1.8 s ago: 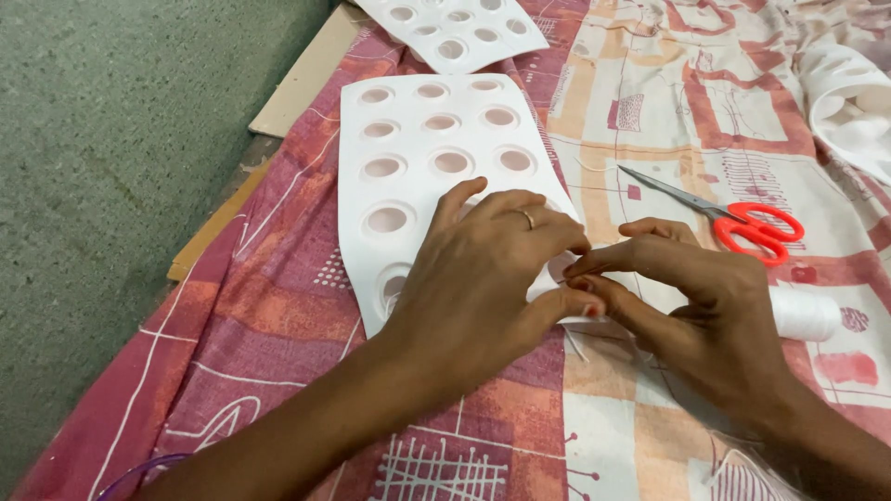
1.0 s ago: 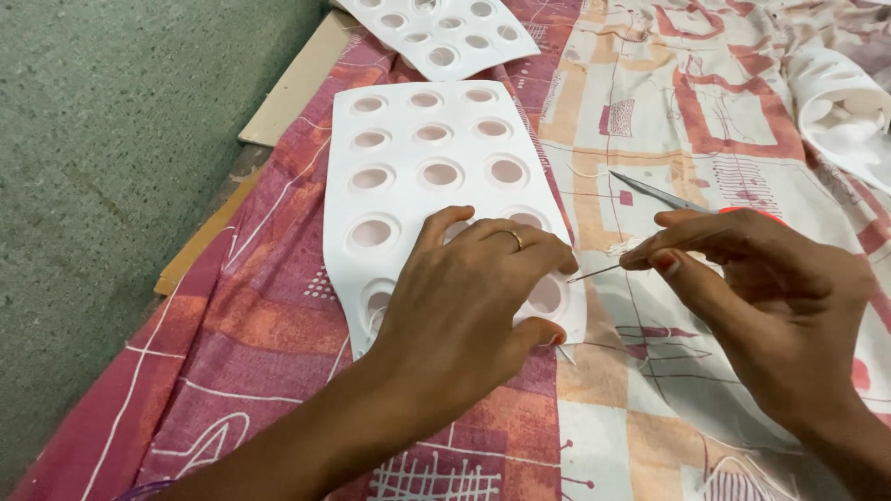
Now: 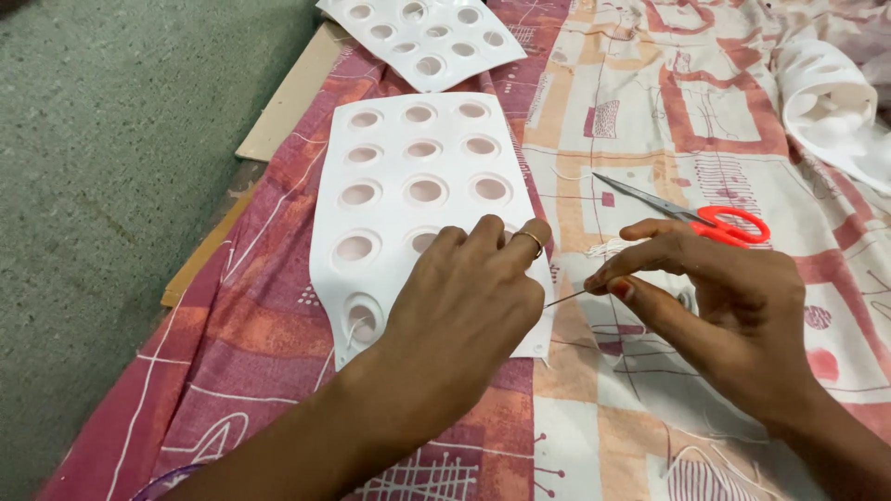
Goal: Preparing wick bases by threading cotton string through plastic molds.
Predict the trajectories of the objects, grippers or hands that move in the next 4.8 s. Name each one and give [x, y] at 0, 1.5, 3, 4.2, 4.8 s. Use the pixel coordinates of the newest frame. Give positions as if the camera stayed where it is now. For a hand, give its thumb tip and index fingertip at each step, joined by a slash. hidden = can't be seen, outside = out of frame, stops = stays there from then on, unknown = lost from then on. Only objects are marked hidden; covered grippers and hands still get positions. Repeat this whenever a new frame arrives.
white silicone mold tray: [427, 223] [427, 223] [480, 208] [465, 172] [465, 162]
long metal needle: [565, 299] [657, 281] [566, 72] [599, 360] [599, 360]
bunch of white thread scraps: [607, 250] [607, 250] hidden hidden [633, 248]
left hand: [481, 319]/[494, 317] [468, 213]/[474, 198] [405, 398]/[400, 355] [512, 207]/[527, 184] [504, 173]/[506, 158]
right hand: [621, 288]/[610, 273] [685, 248]/[671, 258] [592, 89]/[592, 81] [625, 313]/[613, 288] [660, 255]/[652, 241]

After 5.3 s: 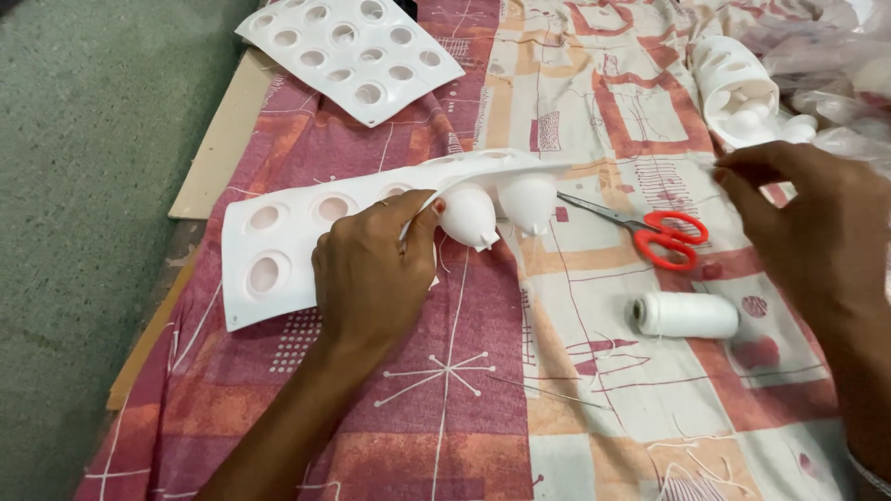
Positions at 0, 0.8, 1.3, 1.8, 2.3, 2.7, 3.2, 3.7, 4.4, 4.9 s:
white silicone mold tray: [397, 206] [400, 184] [394, 174] [389, 170] [389, 169] [381, 171] [384, 215] [396, 233] [395, 224] [397, 225]
bunch of white thread scraps: [704, 164] [600, 178] [548, 185] [544, 202] [587, 275] [626, 341] [681, 435] [673, 453] [663, 477] [613, 339]
left hand: [431, 203]/[432, 192] [385, 176]/[391, 179] [378, 174]/[387, 180] [369, 169]/[379, 176] [368, 169]/[376, 173] [366, 169]/[377, 167] [428, 211]/[429, 212] [463, 262]/[469, 254] stops
right hand: [716, 181]/[724, 170] [646, 240]/[640, 225] [542, 205]/[535, 191] [549, 236]/[549, 234] [440, 273]/[446, 257] [446, 272]/[454, 261] [727, 440]/[716, 417] [727, 466]/[706, 436] [687, 475]/[666, 449] [633, 342]/[615, 316]

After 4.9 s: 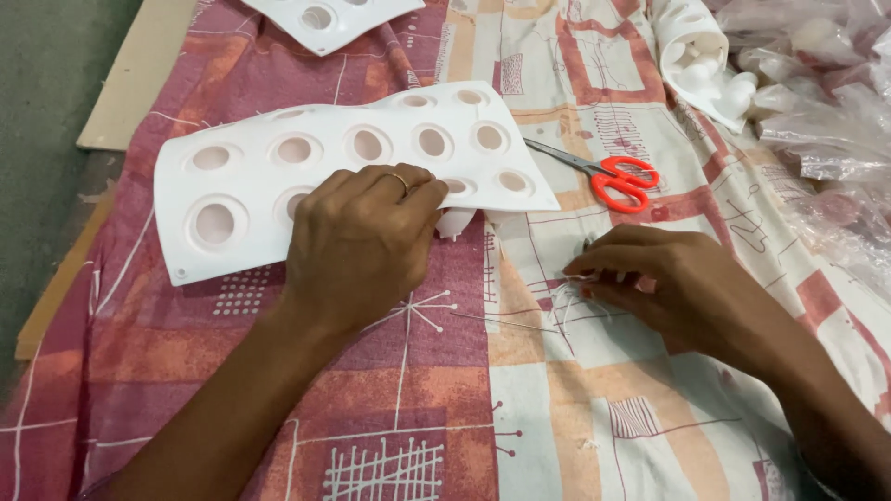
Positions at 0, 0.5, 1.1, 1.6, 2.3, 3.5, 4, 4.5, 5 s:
white silicone mold tray: [355, 167] [364, 163] [370, 161] [377, 158] stops
white thread spool: [624, 259] [624, 259] [624, 259] [586, 266] [505, 289] [628, 235] [606, 251] [620, 264] [588, 240]
bunch of white thread scraps: [569, 284] [632, 212] [632, 175] hidden hidden hidden hidden hidden hidden
left hand: [424, 201]/[433, 192] [421, 203]/[425, 202] [426, 214]/[422, 209] [500, 253]/[469, 204] [528, 279]/[508, 224] [449, 191]/[466, 197] [461, 168]/[457, 169] [510, 232]/[517, 229] [514, 226]/[518, 227]
right hand: [587, 287]/[571, 264] [652, 221]/[645, 203] [659, 172]/[653, 162] [593, 265]/[578, 230] [553, 233]/[538, 196] [624, 239]/[586, 206] [598, 278]/[568, 240] [597, 297]/[547, 209] [634, 181]/[629, 164]

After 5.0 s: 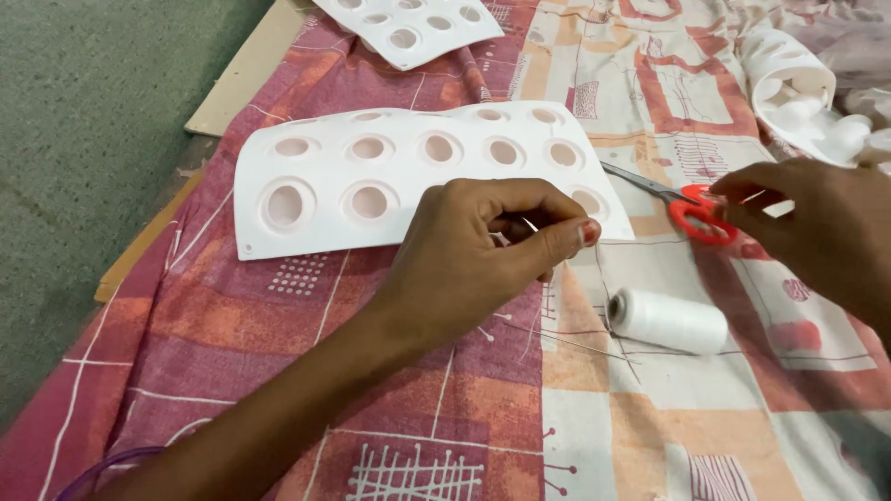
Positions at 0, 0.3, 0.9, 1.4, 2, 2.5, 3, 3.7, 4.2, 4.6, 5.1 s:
red-handled scissors: [668, 195] [672, 197] [730, 187] [846, 309] hidden [633, 345] [700, 338] outside [779, 401] [736, 345] [704, 258]
left hand: [588, 235]/[591, 239] [563, 229]/[568, 226] [582, 242]/[591, 257] [551, 237]/[563, 243] [513, 267]/[515, 261] [510, 290]/[509, 282] [489, 257]/[495, 262] [543, 251]/[538, 252] [551, 247]/[549, 242] [549, 256]/[540, 258] [539, 234]/[536, 230]
right hand: [723, 210]/[717, 193] [708, 238]/[718, 226] [718, 225]/[736, 227] [831, 379]/[761, 389] [792, 128]/[621, 237] [678, 389]/[589, 424] [719, 400]/[663, 431] [869, 421]/[730, 452] [775, 407]/[641, 419] [767, 394]/[609, 414] [655, 305]/[615, 345]

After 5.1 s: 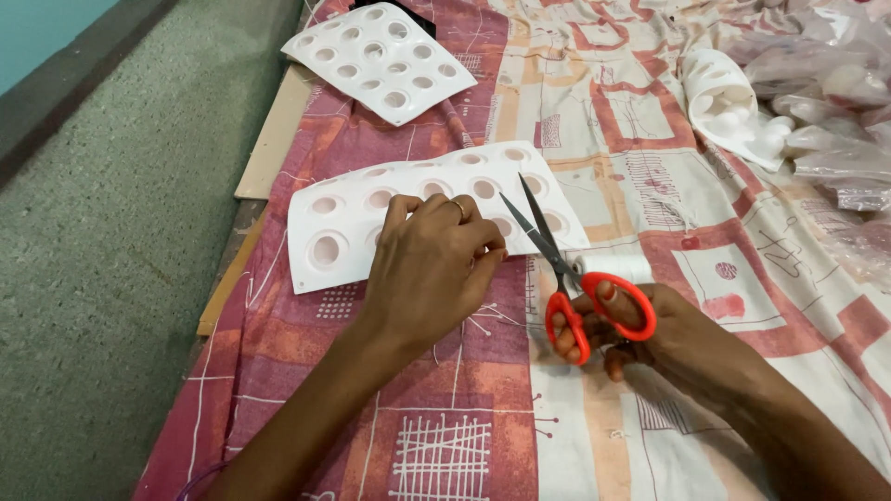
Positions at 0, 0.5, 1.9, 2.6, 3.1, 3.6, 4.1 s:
red-handled scissors: [561, 269] [536, 199] [579, 196] [539, 228] [543, 233] [592, 190] [595, 181]
left hand: [495, 252]/[493, 249] [482, 206]/[479, 204] [465, 193]/[467, 192] [452, 185]/[448, 185] [449, 195]/[444, 195] [412, 158]/[418, 186] [531, 217]/[528, 202]
right hand: [589, 296]/[567, 330] [570, 210]/[551, 264] [601, 237]/[574, 266] [592, 231]/[529, 279] [574, 241]/[554, 280] [640, 199]/[605, 236] [657, 197]/[621, 209]

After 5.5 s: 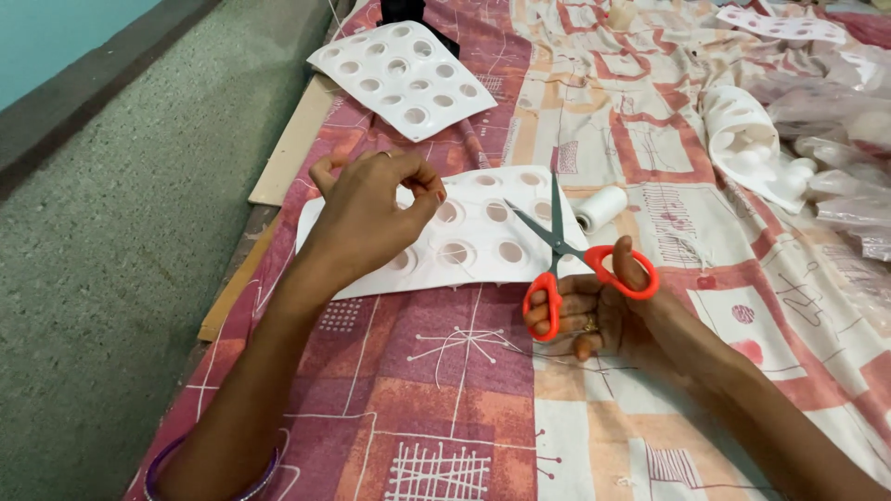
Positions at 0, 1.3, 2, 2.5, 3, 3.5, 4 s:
red-handled scissors: [560, 246] [609, 226] [568, 287] [568, 269] [555, 262] [550, 265] [580, 251]
left hand: [431, 194]/[431, 197] [514, 222]/[514, 219] [447, 205]/[446, 208] [434, 211]/[433, 214] [446, 217]/[436, 221] [446, 221]/[433, 226] [420, 226]/[422, 221]
right hand: [632, 234]/[540, 304] [658, 250]/[624, 284] [611, 310]/[544, 338] [605, 282]/[556, 328] [611, 274]/[548, 309] [582, 290]/[557, 319] [609, 289]/[591, 304]

